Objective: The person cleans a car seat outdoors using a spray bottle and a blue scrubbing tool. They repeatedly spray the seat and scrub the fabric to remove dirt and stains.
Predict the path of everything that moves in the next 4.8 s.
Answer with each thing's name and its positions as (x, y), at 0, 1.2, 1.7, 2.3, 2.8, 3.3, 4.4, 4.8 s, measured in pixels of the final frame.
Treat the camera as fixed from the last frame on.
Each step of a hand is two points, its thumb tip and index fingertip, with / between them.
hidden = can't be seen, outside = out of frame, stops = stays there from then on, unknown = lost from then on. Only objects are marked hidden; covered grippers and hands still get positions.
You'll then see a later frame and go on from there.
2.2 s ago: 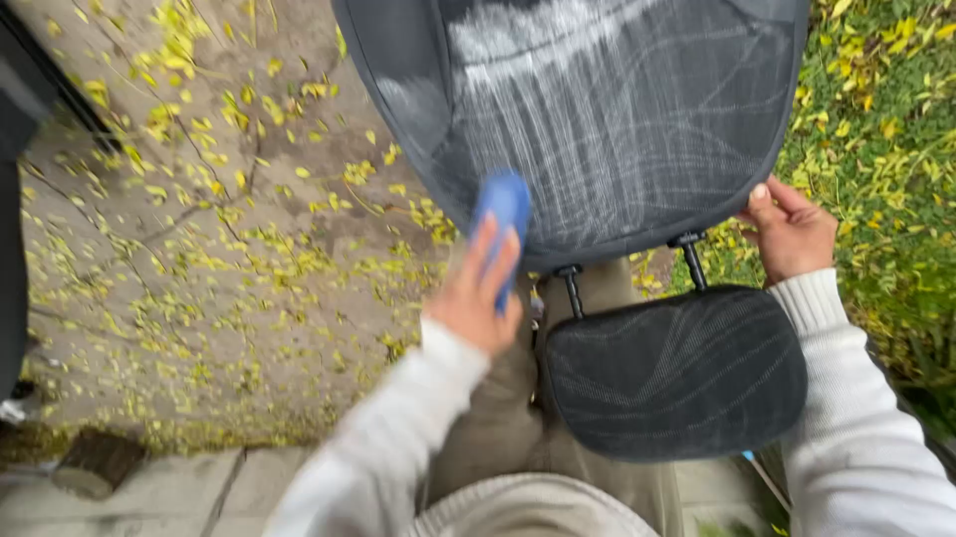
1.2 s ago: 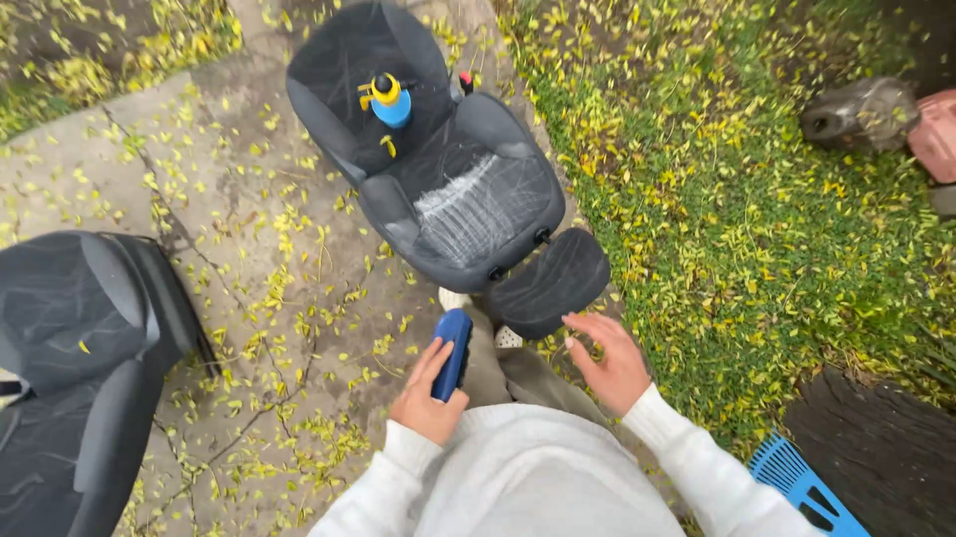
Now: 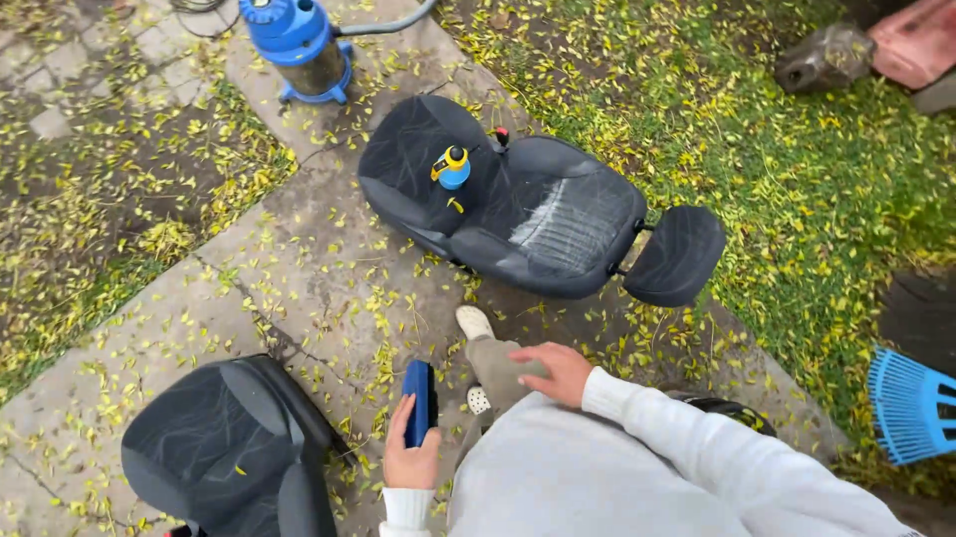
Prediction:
blue scrub brush: (418, 403) (466, 143) (490, 130) stops
blue and yellow pump spray bottle: (453, 167) (453, 167) (534, 134) (493, 196) (508, 203) (517, 204) (485, 197) (513, 180)
left hand: (433, 432)/(412, 396) (456, 155)/(449, 145) (510, 181)/(511, 170) (494, 201)/(493, 193) (499, 222)/(497, 215) (498, 242)/(496, 231) (482, 228)/(482, 216) (517, 190)/(514, 185)

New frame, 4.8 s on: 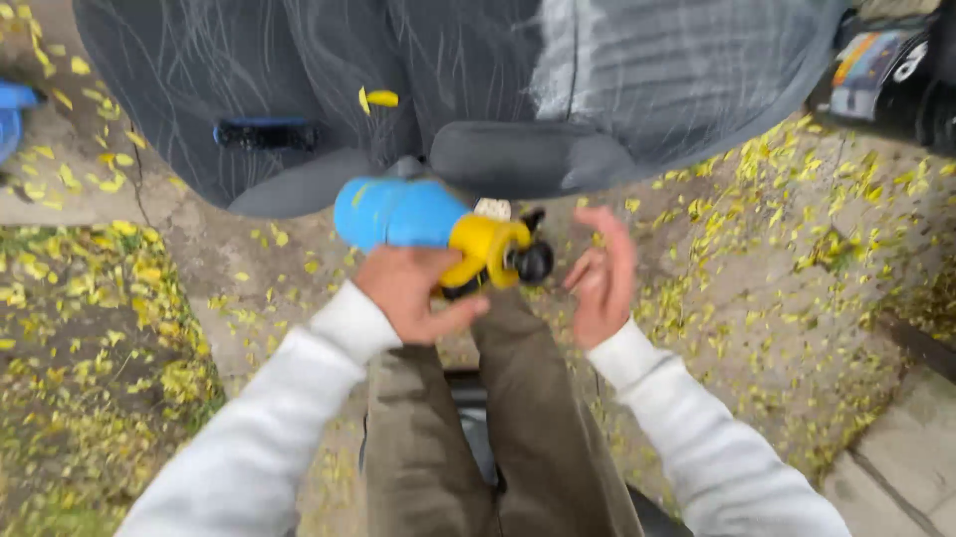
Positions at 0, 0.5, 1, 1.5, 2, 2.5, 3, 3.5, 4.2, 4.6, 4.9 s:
blue and yellow pump spray bottle: (430, 227) (397, 176) (415, 184) (396, 165) (354, 179) (342, 201) (391, 240) (475, 234) (383, 186) (381, 228) (515, 266)
left hand: (486, 312)/(459, 282) (423, 191)/(409, 193) (449, 202)/(434, 202) (436, 164)/(426, 164) (379, 164)/(379, 160) (356, 186)/(359, 190) (411, 247)/(411, 246) (505, 242)/(490, 245) (408, 150)/(400, 165) (404, 213)/(401, 214) (549, 279)/(529, 276)
right hand: (570, 276)/(571, 230) (550, 195)/(543, 221) (538, 213)/(534, 234) (535, 288)/(530, 295) (540, 283)/(535, 287) (533, 283)/(528, 289) (530, 280)/(527, 287) (532, 289)/(527, 291) (502, 273)/(499, 277) (467, 287)/(463, 290) (469, 309)/(468, 307)

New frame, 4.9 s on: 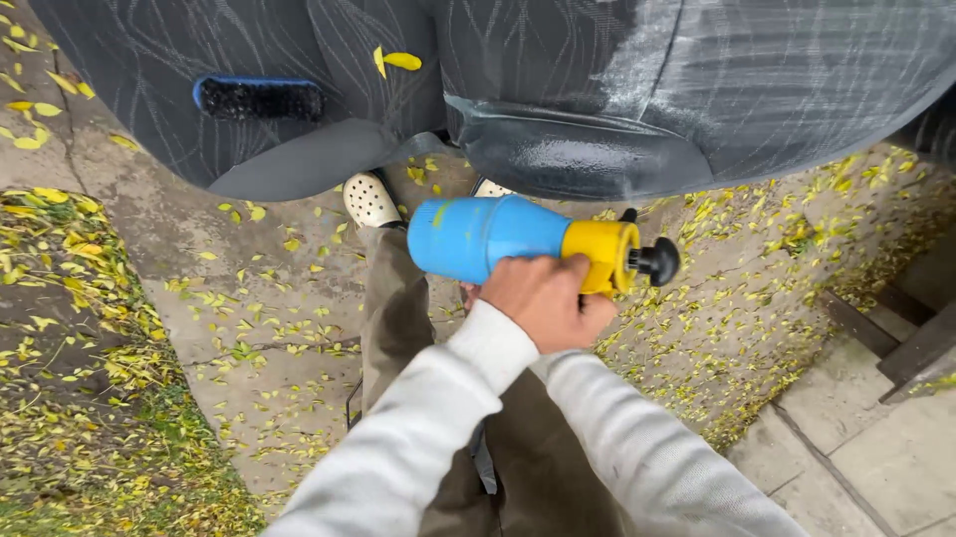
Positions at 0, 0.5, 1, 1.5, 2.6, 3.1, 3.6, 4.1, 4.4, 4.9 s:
blue scrub brush: (260, 98) (260, 98) (173, 107) (519, 231) (581, 134) (529, 134) (491, 97) (526, 138) (498, 124) (536, 133)
blue and yellow pump spray bottle: (526, 246) (352, 138) (173, 6) (439, 32) (439, 32) (439, 32) (439, 32) (439, 32) (439, 32) hidden
left hand: (599, 292)/(568, 281) (417, 195)/(392, 187) (218, 67)/(199, 40) (420, 168)/(361, 132) (602, 171)/(580, 128) (560, 141)/(532, 118) (528, 110)/(503, 96) (575, 143)/(537, 118) (552, 127)/(516, 108) (598, 131)/(548, 113)
right hand: (467, 288)/(465, 284) (410, 212)/(416, 186) (272, 164)/(286, 104) (507, 264)/(527, 220) (714, 200)/(713, 146) (704, 196)/(694, 148) (666, 188)/(649, 139) (698, 136)/(685, 79) (717, 126)/(707, 72) (727, 120)/(715, 71)

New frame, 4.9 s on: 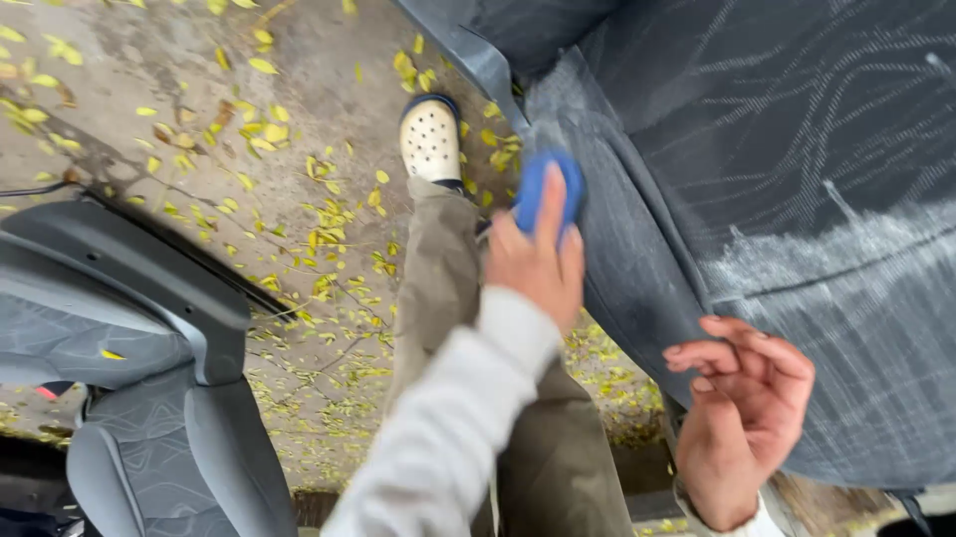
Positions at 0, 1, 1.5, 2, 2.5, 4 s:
blue scrub brush: (545, 206) (527, 210) (492, 133) (608, 300) (739, 425) (772, 182)
left hand: (578, 248)/(558, 183) (569, 246)/(540, 195) (543, 165)/(508, 115) (631, 296)/(608, 235) (749, 429)/(751, 378) (796, 254)/(797, 193)
right hand: (699, 380)/(742, 340) (695, 399)/(733, 352) (713, 390)/(753, 342) (749, 382)/(786, 342) (940, 486)/outside outside

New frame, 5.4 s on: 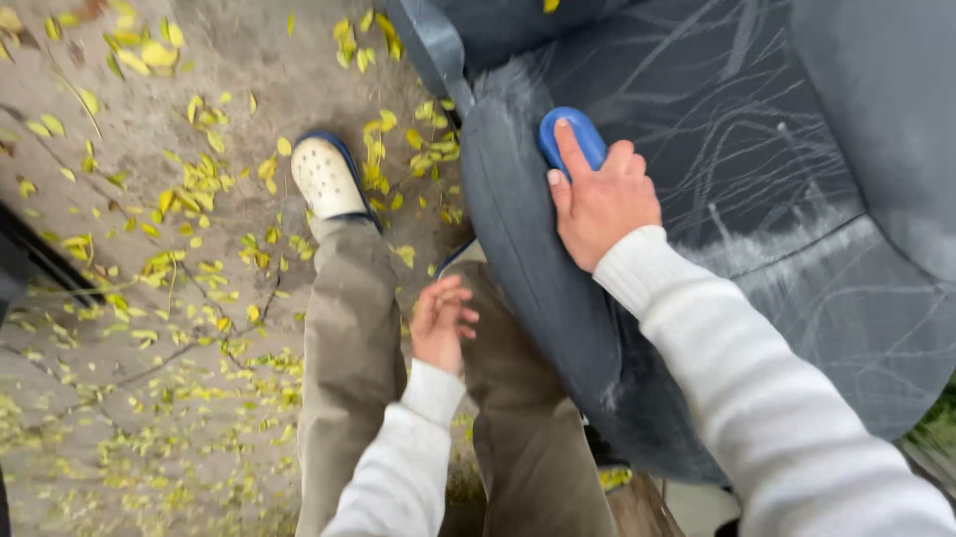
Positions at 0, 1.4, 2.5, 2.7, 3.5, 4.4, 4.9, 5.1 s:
blue scrub brush: (577, 152) (566, 92) (594, 277) (547, 109) (593, 222) (638, 274) (625, 252) (577, 90)
left hand: (450, 299)/(452, 284) (428, 185)/(441, 172) (489, 206)/(433, 154) (495, 221)/(451, 168) (496, 208)/(455, 150) (543, 144)/(467, 71) (528, 156)/(480, 82) (532, 157)/(486, 85)
right hand: (557, 189)/(569, 132) (556, 144)/(568, 85) (574, 288)/(584, 225) (540, 157)/(552, 95) (566, 216)/(580, 151) (621, 299)/(625, 233) (590, 259)/(608, 192) (562, 135)/(584, 70)

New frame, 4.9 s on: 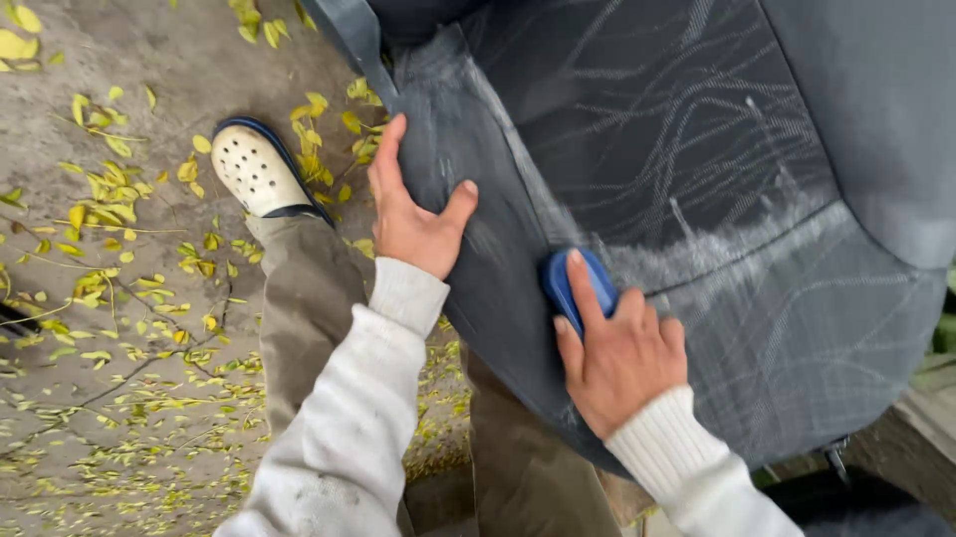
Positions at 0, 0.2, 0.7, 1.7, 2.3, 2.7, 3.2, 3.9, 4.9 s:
blue scrub brush: (584, 295) (514, 108) (499, 96) (568, 253) (576, 291) (535, 262) (495, 280) (423, 55) (388, 109)
left hand: (471, 185)/(400, 112) (476, 186)/(407, 115) (471, 185)/(400, 113) (459, 171)/(396, 101) (331, 284)/(304, 262) (377, 245)/(368, 221) (365, 249)/(376, 227) (354, 234)/(369, 213) (314, 236)/(327, 213)
right hand: (548, 304)/(562, 228) (504, 161)/(519, 84) (484, 150)/(493, 71) (546, 274)/(563, 199) (564, 325)/(574, 249) (519, 277)/(522, 198) (489, 293)/(467, 221) (430, 119)/(412, 44) (404, 187)/(361, 129)

